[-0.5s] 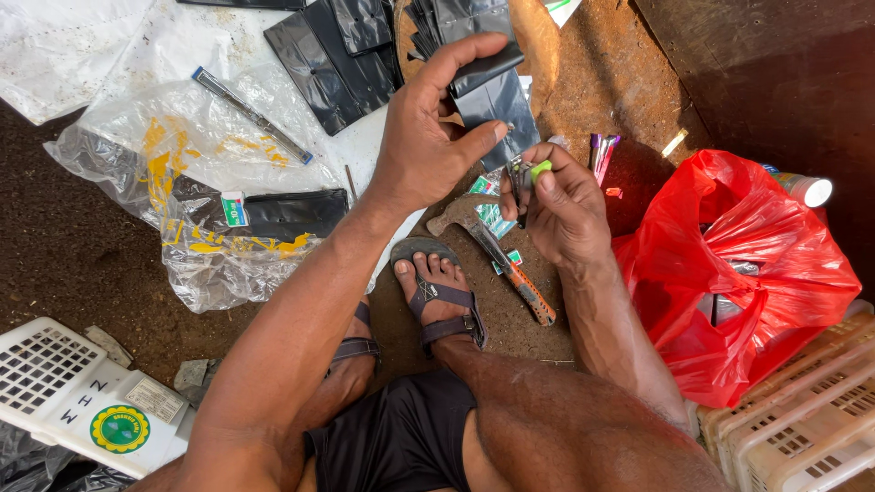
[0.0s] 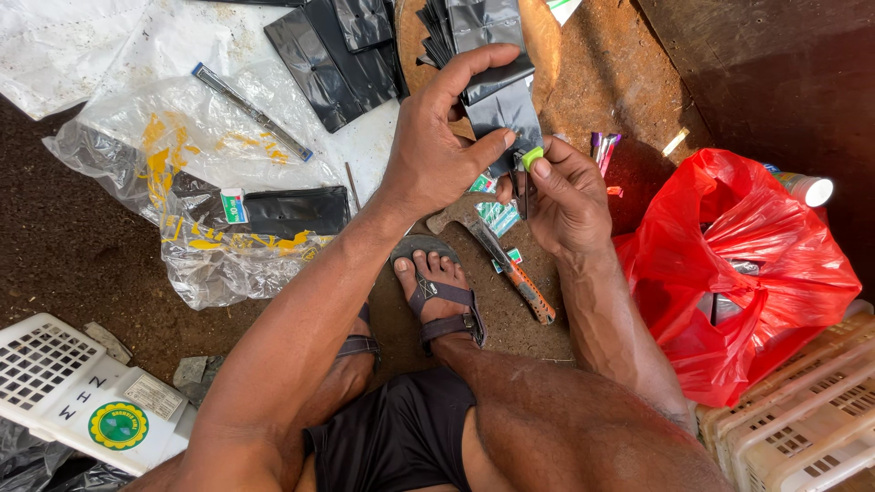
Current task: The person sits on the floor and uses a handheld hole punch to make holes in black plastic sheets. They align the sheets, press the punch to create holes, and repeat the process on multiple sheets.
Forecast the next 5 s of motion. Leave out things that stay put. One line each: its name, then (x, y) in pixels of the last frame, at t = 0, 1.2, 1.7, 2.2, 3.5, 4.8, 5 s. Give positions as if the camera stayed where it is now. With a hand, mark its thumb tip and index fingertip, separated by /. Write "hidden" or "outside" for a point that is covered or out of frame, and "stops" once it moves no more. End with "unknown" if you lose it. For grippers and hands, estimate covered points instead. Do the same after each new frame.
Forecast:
metal hole punch with green grips: (526, 172) (539, 165) (537, 166) (514, 178) (566, 157) (526, 182) (526, 177)
left hand: (512, 134)/(510, 58) (511, 140)/(507, 58) (509, 137)/(503, 57) (513, 131)/(502, 52) (464, 87)/(479, 55) (502, 131)/(496, 53) (507, 139)/(506, 65)
right hand: (539, 164)/(519, 150) (551, 154)/(532, 141) (550, 160)/(530, 145) (525, 170)/(507, 155) (513, 149)/(524, 150) (538, 177)/(519, 159) (537, 169)/(517, 156)

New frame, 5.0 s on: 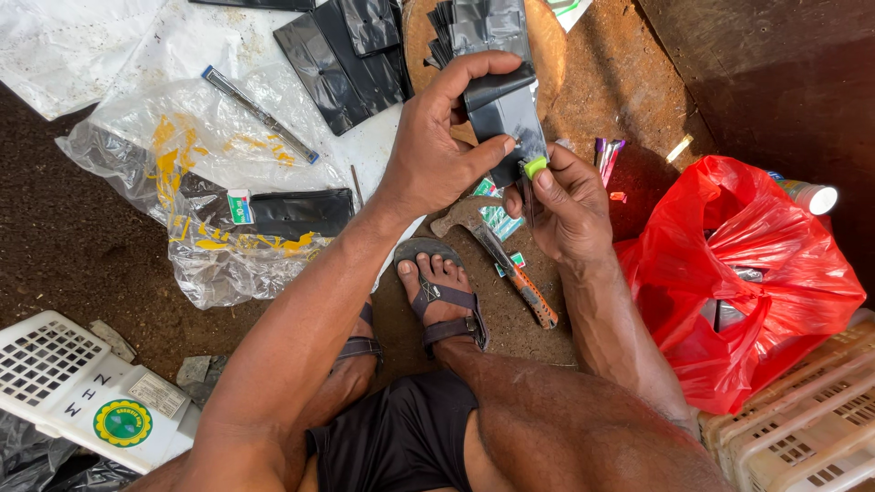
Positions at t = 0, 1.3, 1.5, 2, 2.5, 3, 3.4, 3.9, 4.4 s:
metal hole punch with green grips: (530, 179) (545, 172) (544, 171) (533, 184) (517, 184) (563, 184) (563, 149) (575, 161) (561, 164)
left hand: (512, 141)/(512, 68) (511, 145)/(510, 69) (512, 146)/(510, 70) (513, 136)/(504, 62) (516, 138)/(509, 66) (481, 145)/(504, 73) (476, 88)/(502, 89) (479, 102)/(500, 67) (508, 129)/(497, 49)
right hand: (542, 172)/(522, 159) (563, 164)/(532, 151) (558, 164)/(534, 151) (546, 178)/(523, 166) (529, 179)/(514, 172) (554, 191)/(534, 162) (510, 154)/(531, 136) (531, 144)/(539, 149) (571, 158)/(544, 138)

